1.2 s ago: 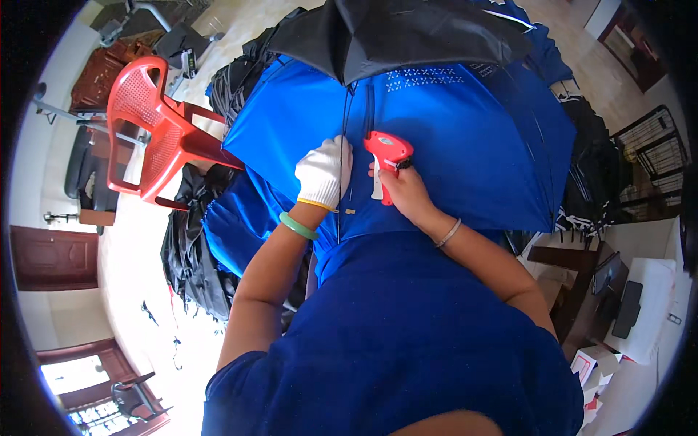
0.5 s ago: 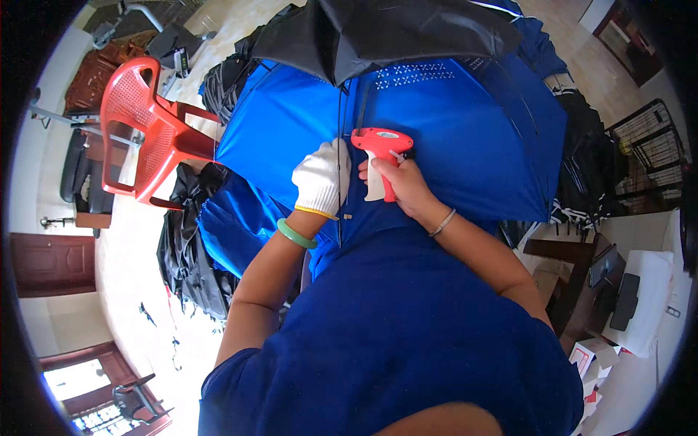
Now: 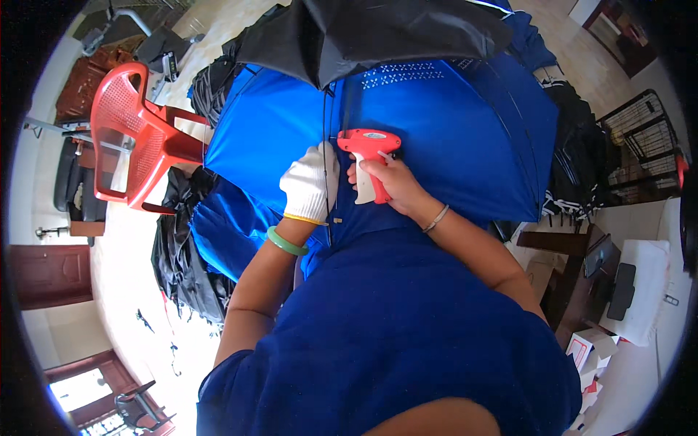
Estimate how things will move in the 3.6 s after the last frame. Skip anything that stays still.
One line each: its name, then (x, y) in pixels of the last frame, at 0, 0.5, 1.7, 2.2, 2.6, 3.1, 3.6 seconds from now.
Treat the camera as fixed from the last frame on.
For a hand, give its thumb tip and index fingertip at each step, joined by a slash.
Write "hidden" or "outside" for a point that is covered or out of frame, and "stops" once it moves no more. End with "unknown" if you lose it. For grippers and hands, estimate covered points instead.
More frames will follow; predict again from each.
red tagging gun: (369, 152) (380, 144) (610, 295) stops
blue and black umbrella: (373, 104) (422, 98) (378, 83) (360, 89) (365, 89) (342, 74) (403, 87)
left hand: (331, 158)/(325, 158) (313, 138)/(305, 133) (338, 121)/(334, 112) (355, 136)/(349, 127) (373, 140)/(367, 131) (363, 104)/(357, 95) (385, 99)/(377, 88)

